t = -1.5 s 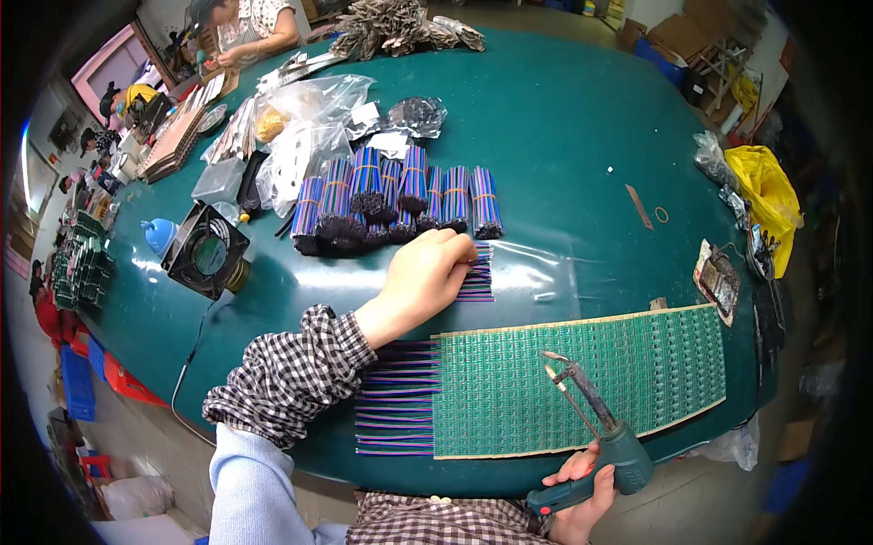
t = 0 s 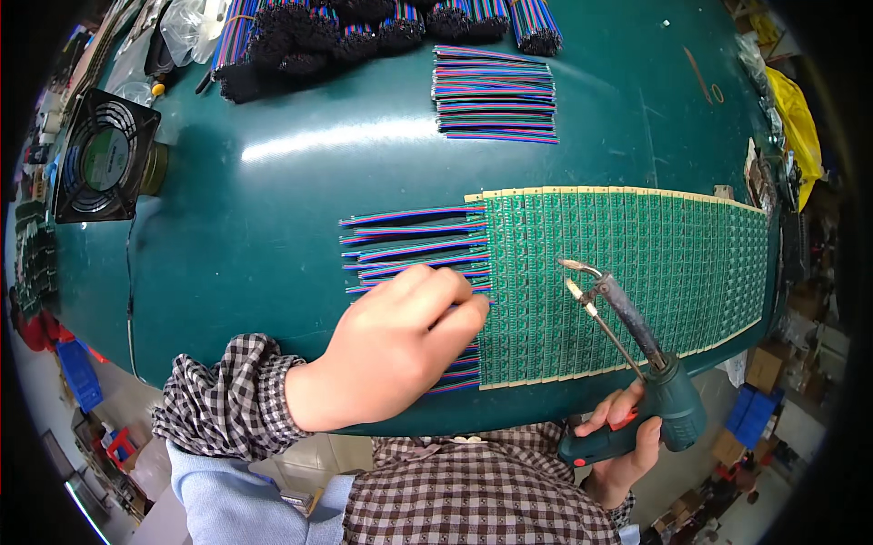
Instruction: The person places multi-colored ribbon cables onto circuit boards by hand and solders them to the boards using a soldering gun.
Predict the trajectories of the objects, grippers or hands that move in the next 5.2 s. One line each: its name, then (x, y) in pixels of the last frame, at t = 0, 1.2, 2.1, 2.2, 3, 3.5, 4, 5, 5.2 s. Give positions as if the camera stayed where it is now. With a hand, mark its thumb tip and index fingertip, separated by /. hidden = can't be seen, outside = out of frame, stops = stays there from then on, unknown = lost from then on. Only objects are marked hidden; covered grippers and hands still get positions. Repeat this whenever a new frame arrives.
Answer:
dark green soldering gun: (664, 386) (622, 419) (622, 417) (622, 417) stops
left hand: (454, 318)/(479, 296) (455, 335)/(484, 301) stops
right hand: (658, 423)/(631, 377) (593, 456)/(585, 425) (589, 450)/(586, 409) (590, 449)/(587, 409) (592, 455)/(589, 418) (584, 452)/(578, 420) (587, 455)/(583, 411) (584, 457)/(576, 423) (586, 456)/(577, 423)

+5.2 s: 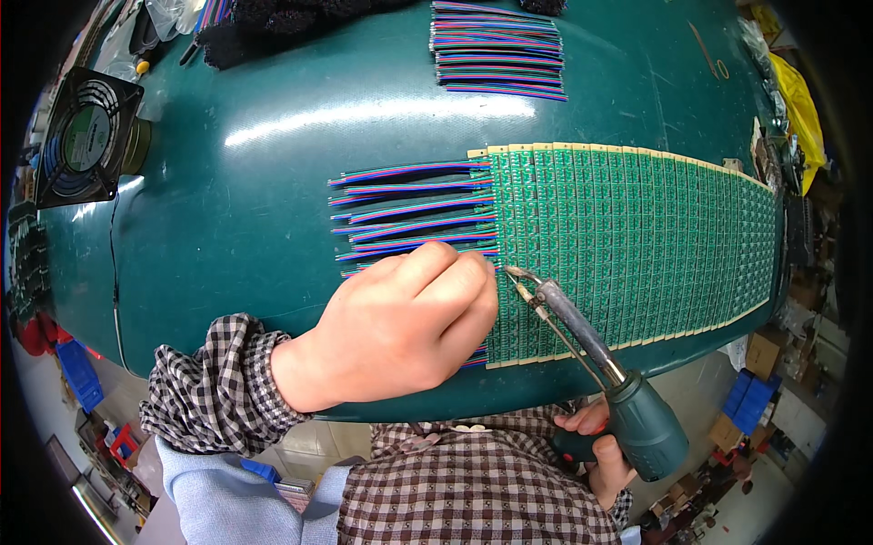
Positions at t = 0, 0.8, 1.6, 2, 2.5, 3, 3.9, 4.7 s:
dark green soldering gun: (632, 401) (633, 401) (628, 400) (626, 402) (661, 389) (696, 351) (696, 360) (675, 377)
multi-colored ribbon cable: (355, 272) (359, 273) (362, 272) (361, 274) (368, 271) hidden hidden (415, 263)
multi-colored ribbon cable: hidden hidden hidden hidden hidden hidden (531, 96) (368, 284)
left hand: (454, 312)/(486, 276) (454, 309)/(486, 274) (456, 306)/(483, 276) (455, 309)/(481, 279) (454, 313)/(488, 275) (507, 105)/(520, 85) (505, 115)/(514, 100) (461, 327)/(499, 286)
right hand: (602, 440)/(589, 405) (601, 441)/(596, 389) (598, 441)/(588, 406) (596, 443)/(584, 410) (640, 429)/(616, 385) (694, 387)/(661, 342) (694, 395)/(661, 352) (663, 422)/(637, 370)

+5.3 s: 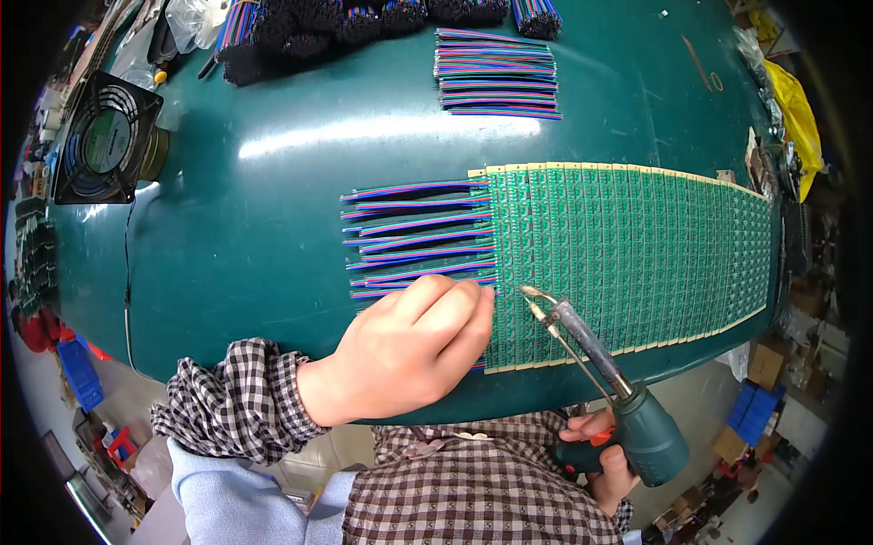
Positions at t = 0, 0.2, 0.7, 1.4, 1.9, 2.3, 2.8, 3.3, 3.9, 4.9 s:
multi-colored ribbon cable: (378, 293) (377, 293) (379, 292) (378, 292) (377, 293) (376, 293) (377, 294) (377, 293) (359, 293) (369, 292)
right hand: (613, 449)/(603, 407) (603, 449)/(593, 413) (600, 448)/(592, 415) (596, 444)/(588, 414) (596, 445)/(587, 417) (602, 445)/(596, 403) (598, 448)/(594, 407) stops

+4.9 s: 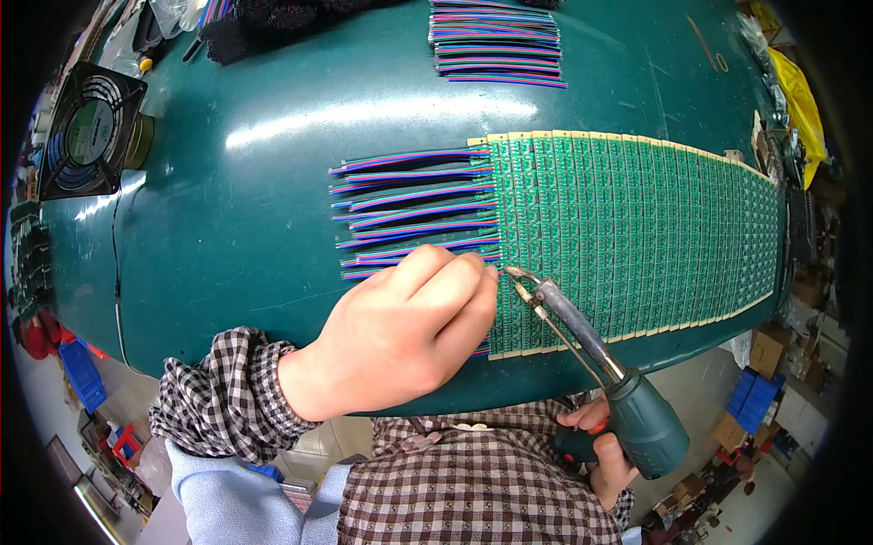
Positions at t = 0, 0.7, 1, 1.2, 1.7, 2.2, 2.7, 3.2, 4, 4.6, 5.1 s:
right hand: (602, 438)/(598, 392) (607, 441)/(598, 392) (607, 442)/(607, 384) (607, 442)/(606, 387) (606, 441)/(596, 401) (608, 440)/(598, 399) (608, 441)/(597, 401) (609, 440)/(600, 398) (606, 440)/(590, 411) (610, 439)/(597, 404) (612, 439)/(600, 389)

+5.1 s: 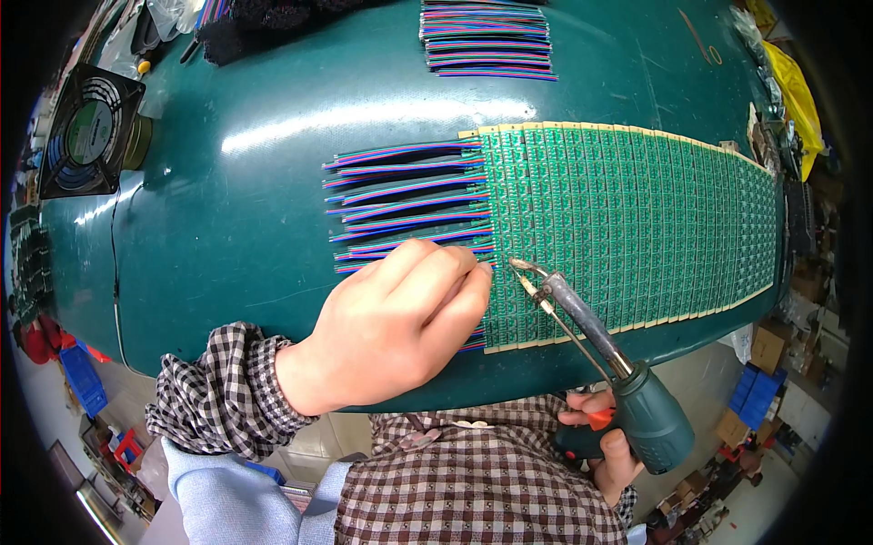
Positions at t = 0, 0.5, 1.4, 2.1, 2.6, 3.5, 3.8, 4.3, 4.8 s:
dark green soldering gun: (638, 391) (632, 392) (636, 395) (677, 358) (696, 348) (692, 346) (699, 344) (685, 363) (654, 390)
multi-colored ribbon cable: (351, 268) (353, 267) (354, 269) (367, 257) hidden hidden hidden (404, 259) (404, 259)
multi-colored ribbon cable: hidden hidden hidden hidden hidden (521, 72) (508, 253) (359, 286) (361, 286)
left hand: (447, 303)/(478, 270) (450, 306)/(479, 272) (453, 303)/(482, 273) (446, 311)/(478, 271) (495, 87)/(490, 75) (499, 65)/(488, 55) (487, 262)/(503, 240) (450, 317)/(485, 279) (452, 319)/(489, 281)
right hand: (612, 433)/(599, 383) (606, 436)/(598, 387) (604, 437)/(595, 396) (666, 406)/(625, 372) (693, 378)/(664, 341) (689, 381)/(659, 340) (697, 383)/(662, 334) (669, 411)/(646, 353) (630, 433)/(614, 383)

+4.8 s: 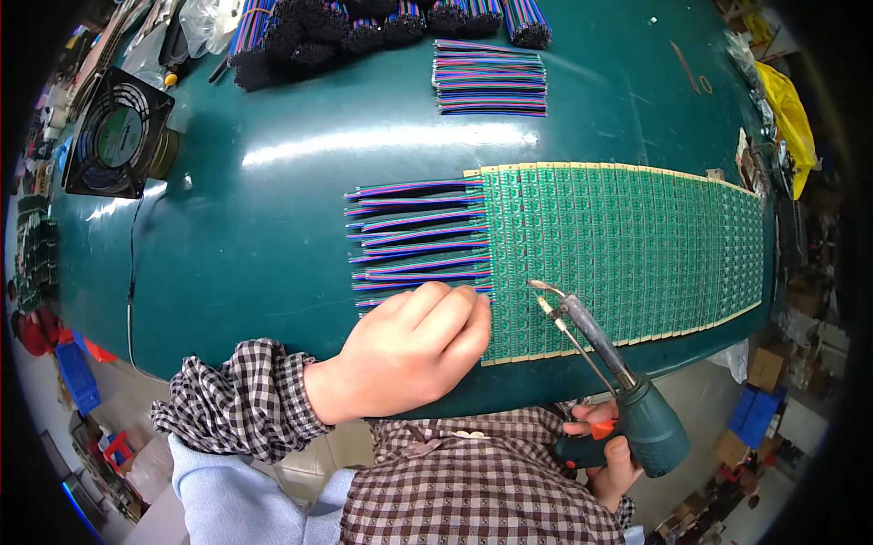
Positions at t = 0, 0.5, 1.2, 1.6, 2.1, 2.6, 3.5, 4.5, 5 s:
dark green soldering gun: (640, 401) (628, 409) (618, 408) (615, 407) (624, 405) (618, 410) stops
right hand: (617, 439)/(603, 396) (604, 446)/(591, 405) (594, 445)/(585, 420) (586, 442)/(576, 420) (594, 444)/(585, 410) (591, 447)/(578, 429) (592, 449)/(589, 403) (588, 449)/(576, 425) (589, 449)/(575, 427)

